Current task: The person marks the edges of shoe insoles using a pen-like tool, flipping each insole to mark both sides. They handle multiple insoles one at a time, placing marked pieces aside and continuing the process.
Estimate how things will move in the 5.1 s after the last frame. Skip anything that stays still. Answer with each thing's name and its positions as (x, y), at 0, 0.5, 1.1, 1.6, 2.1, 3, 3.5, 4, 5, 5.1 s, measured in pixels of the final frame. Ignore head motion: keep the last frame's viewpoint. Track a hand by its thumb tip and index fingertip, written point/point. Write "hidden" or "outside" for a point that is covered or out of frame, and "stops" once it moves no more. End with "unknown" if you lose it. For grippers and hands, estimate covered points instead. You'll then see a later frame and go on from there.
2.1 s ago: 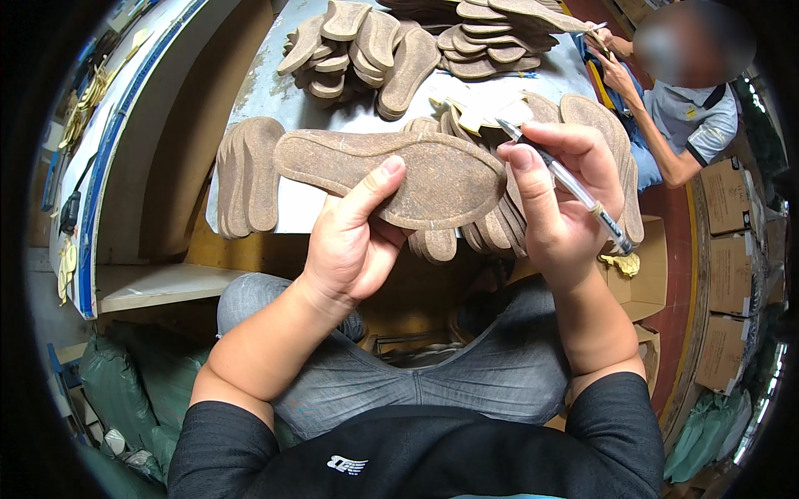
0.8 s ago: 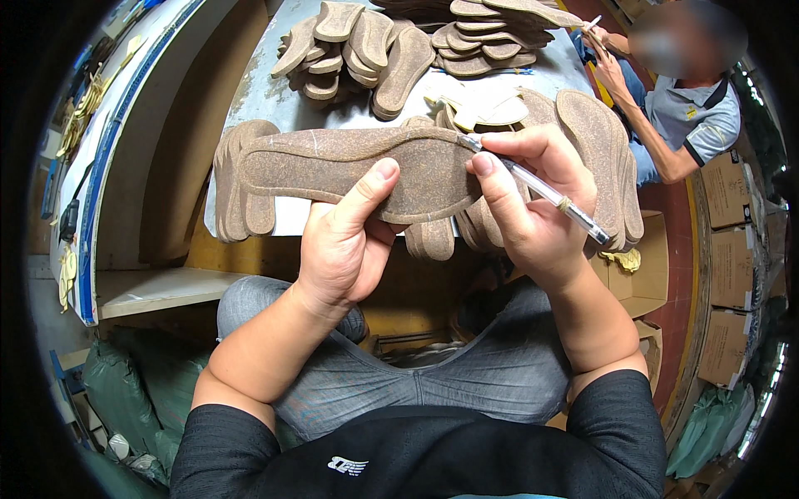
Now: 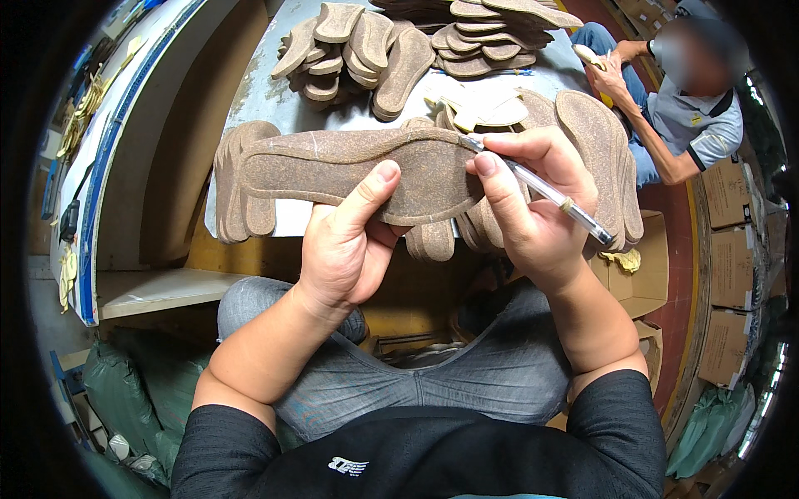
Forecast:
clear ballpoint pen: (538, 191) (538, 191) (539, 193) (542, 148) (555, 125) (585, 128) (584, 140) (571, 135) (538, 138) (529, 140)
brown cork insole: (365, 173) (365, 173) (365, 173) (378, 165) (414, 141) (440, 139) (466, 196) (364, 124) (256, 151) (262, 144)
left hand: (383, 166)/(398, 138) (382, 167)/(399, 140) (382, 168)/(399, 139) (372, 153)/(396, 139) (342, 140)/(400, 137) (324, 136)/(362, 130) (468, 272)/(440, 150) (389, 176)/(347, 126) (269, 165)/(246, 147) (267, 154)/(251, 138)

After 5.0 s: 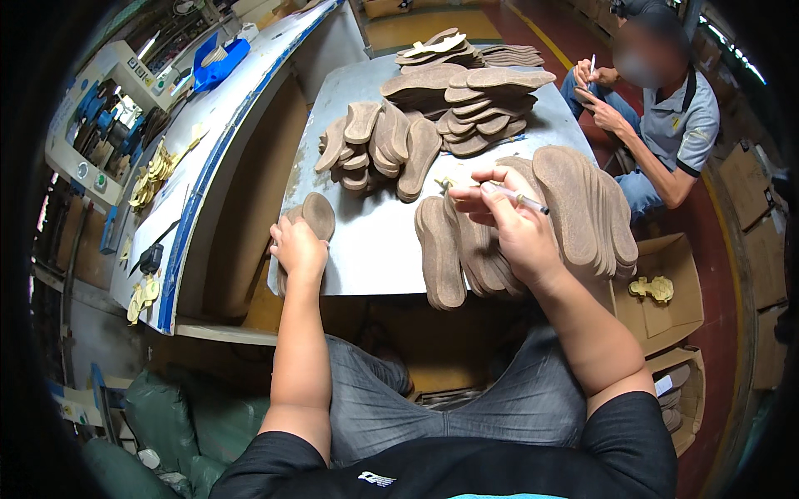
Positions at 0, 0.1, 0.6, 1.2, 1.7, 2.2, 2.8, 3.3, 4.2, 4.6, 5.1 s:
clear ballpoint pen: (509, 196) (501, 199) (493, 217) (505, 223) (489, 195) (488, 193) (526, 176) (480, 224) (492, 213) (475, 226) (480, 215)
brown cork insole: (308, 228) (313, 223) (299, 249) stops
brown cork insole: (441, 251) (441, 251) (424, 247) (397, 236) (397, 241) (384, 232) (358, 221) (417, 246) (427, 253) (434, 266) (434, 268)
yellow marking template: (464, 178) (464, 178) (464, 178) (464, 178) (464, 178) (441, 184) (441, 201) (427, 262) (425, 264) (435, 278) (436, 285)
left hand: (319, 240)/(300, 225) (318, 231)/(304, 218) (420, 259)/(436, 207) (380, 201)/(413, 195) (383, 199)/(402, 202) (376, 191)/(392, 192) (348, 185)/(366, 186) (421, 230)/(450, 227) (421, 241)/(448, 230) (436, 267)/(454, 257) (426, 270)/(443, 254)
right hand: (488, 183)/(473, 177) (479, 187)/(465, 182) (466, 201)/(454, 188) (475, 196)/(464, 180) (471, 193)/(485, 182) (469, 187)/(483, 182) (490, 166)/(497, 158) (457, 216)/(448, 207) (468, 203)/(462, 179) (450, 214)/(446, 202) (433, 231)/(441, 228)

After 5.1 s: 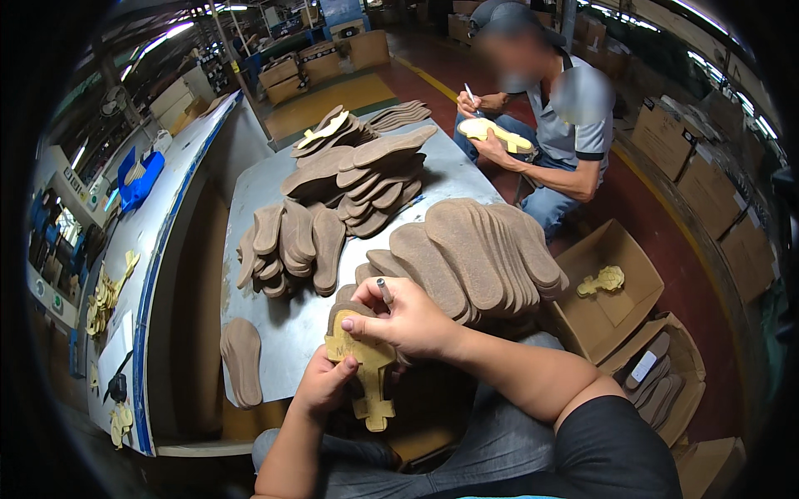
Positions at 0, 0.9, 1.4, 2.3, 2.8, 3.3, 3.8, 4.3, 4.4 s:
clear ballpoint pen: (383, 294) (401, 292) (404, 294) (399, 299) (394, 297) (391, 301) (376, 339) (369, 353) (367, 348)
brown cork insole: (360, 354) (368, 354) (364, 350) (364, 350) (362, 350) (358, 351) (319, 337) stops
yellow marking template: (367, 368) (363, 367) (319, 370) (313, 368) (304, 370) (296, 373) (274, 357) (259, 369) (255, 371)
left hand: (353, 358)/(368, 337) (370, 371)/(383, 351) (375, 361)/(390, 349) (382, 367)/(387, 351) (374, 356)/(384, 344) (370, 357)/(381, 345) (294, 314)/(304, 298) stops
right hand: (344, 323)/(353, 317) (356, 317)/(367, 328) (362, 319)/(364, 317) (358, 327)/(359, 317) (356, 325)/(356, 315) (354, 324)/(359, 317) (347, 375)/(346, 359) (348, 395)/(335, 359) (348, 392)/(337, 360)

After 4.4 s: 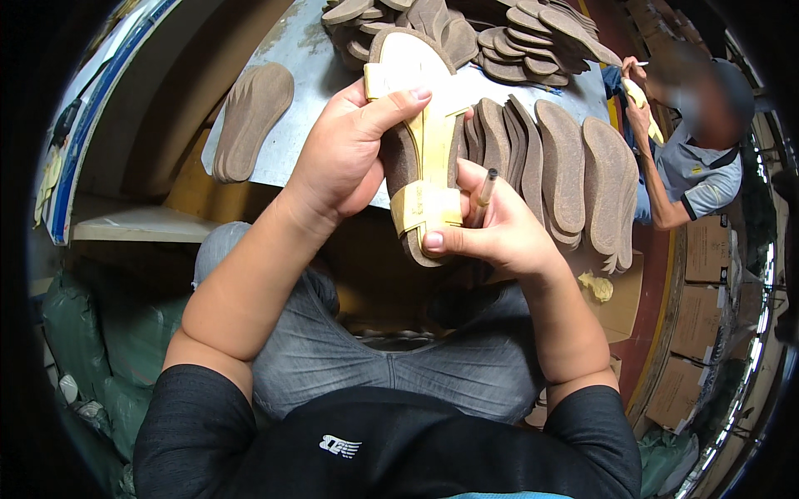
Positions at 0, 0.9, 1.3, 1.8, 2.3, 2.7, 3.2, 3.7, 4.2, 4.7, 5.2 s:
clear ballpoint pen: (483, 198) (564, 154) (552, 162) (515, 194) (511, 210) (504, 216) (505, 214) (518, 216) (566, 193) (564, 198) (582, 187)
brown cork insole: (418, 142) (445, 176) (456, 194) (428, 172) (426, 170) (413, 188) (413, 188) (417, 187) (433, 175) stops
yellow marking template: (422, 142) (443, 191) (453, 209) (420, 176) (419, 174) (407, 202) (407, 203) (413, 202) (432, 184) stops
left hand: (422, 91)/(434, 82) (461, 192)/(485, 163) (473, 208)/(485, 180) (428, 188)/(437, 178) (425, 187)/(430, 183) (442, 196)/(449, 186) (450, 204)/(458, 181) (447, 203)/(456, 182) (443, 171)/(458, 151) (445, 170)/(462, 151) (439, 169)/(459, 148)
right hand: (426, 239)/(415, 182) (517, 140)/(509, 126) (496, 159)/(498, 148) (474, 182)/(480, 158) (471, 187)/(477, 177) (465, 190)/(472, 180) (464, 190)/(472, 176) (475, 189)/(485, 171) (518, 170)/(520, 166) (514, 177)/(521, 175) (537, 168)/(538, 173)

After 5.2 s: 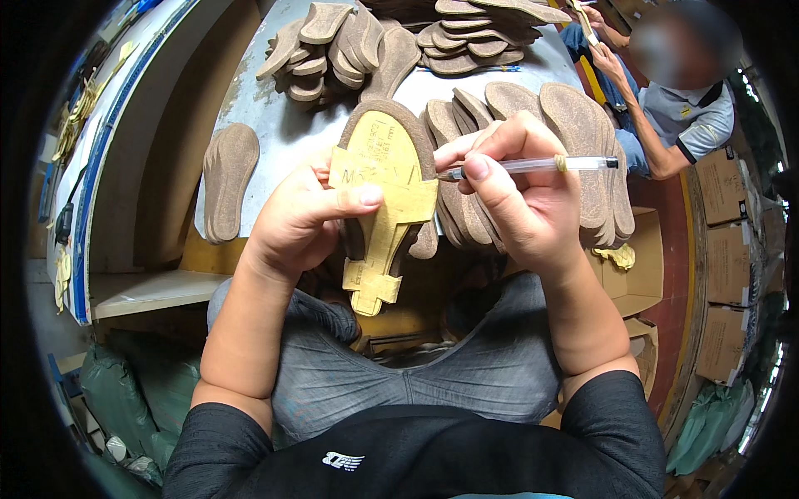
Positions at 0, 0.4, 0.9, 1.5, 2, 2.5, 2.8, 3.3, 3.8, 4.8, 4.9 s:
clear ballpoint pen: (527, 167) (523, 153) (525, 153) (510, 157) (509, 170) (515, 156) (515, 155) (529, 139) (530, 148) (515, 172) (515, 171)
brown cork insole: (381, 200) (380, 200) (380, 200) (381, 196) (388, 198) (388, 203) (381, 206) (376, 203) (372, 202) (365, 205) (368, 208)
yellow marking template: (381, 210) (378, 210) (378, 210) (382, 201) (390, 202) (387, 206) (378, 210) (372, 206) (366, 207) (360, 212) (363, 214)
left hand: (375, 193)/(398, 164) (369, 201)/(396, 165) (365, 205)/(392, 163) (352, 160)/(377, 132) (366, 161)/(386, 135) (361, 157)/(381, 134) (336, 156)/(373, 131) (333, 153)/(363, 128) (328, 158)/(366, 127) (327, 174)/(375, 137) (333, 177)/(377, 140)
right hand: (469, 162)/(475, 167) (477, 150)/(480, 162) (482, 148)/(484, 159) (459, 155)/(459, 158) (443, 171)/(452, 169) (461, 156)/(464, 161) (463, 154)/(463, 156) (490, 124)/(473, 118) (493, 126)/(456, 115) (463, 155)/(439, 136) (465, 154)/(441, 134)

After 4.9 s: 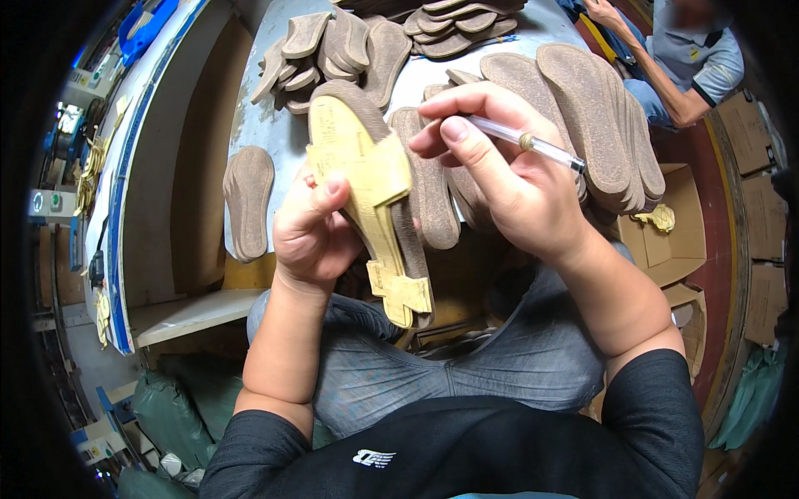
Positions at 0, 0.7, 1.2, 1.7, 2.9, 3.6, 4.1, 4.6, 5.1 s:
clear ballpoint pen: (511, 137) (506, 122) (438, 203) (419, 222) (427, 220) (515, 117) (584, 81) (582, 80) (596, 83)
brown cork insole: (371, 202) (402, 187) (377, 179) (380, 183) (369, 208) (392, 190) (410, 105) (405, 105) (412, 102)
yellow marking template: (367, 210) (405, 201) (378, 181) (383, 186) (380, 227) (402, 203) (421, 115) stops
left hand: (328, 180)/(369, 134) (411, 202)/(417, 194) (366, 196)/(365, 190) (367, 200)/(370, 192) (388, 208)/(398, 203) (395, 211)/(396, 186) (348, 138)/(365, 109) (344, 138)/(363, 117) (353, 143)/(363, 119)
right hand: (449, 129)/(425, 114) (435, 149)/(440, 127) (406, 189)/(385, 164) (394, 204)/(391, 202) (392, 205)/(393, 204) (448, 143)/(447, 115) (523, 71)/(515, 49) (517, 71)/(513, 41) (529, 66)/(527, 35)

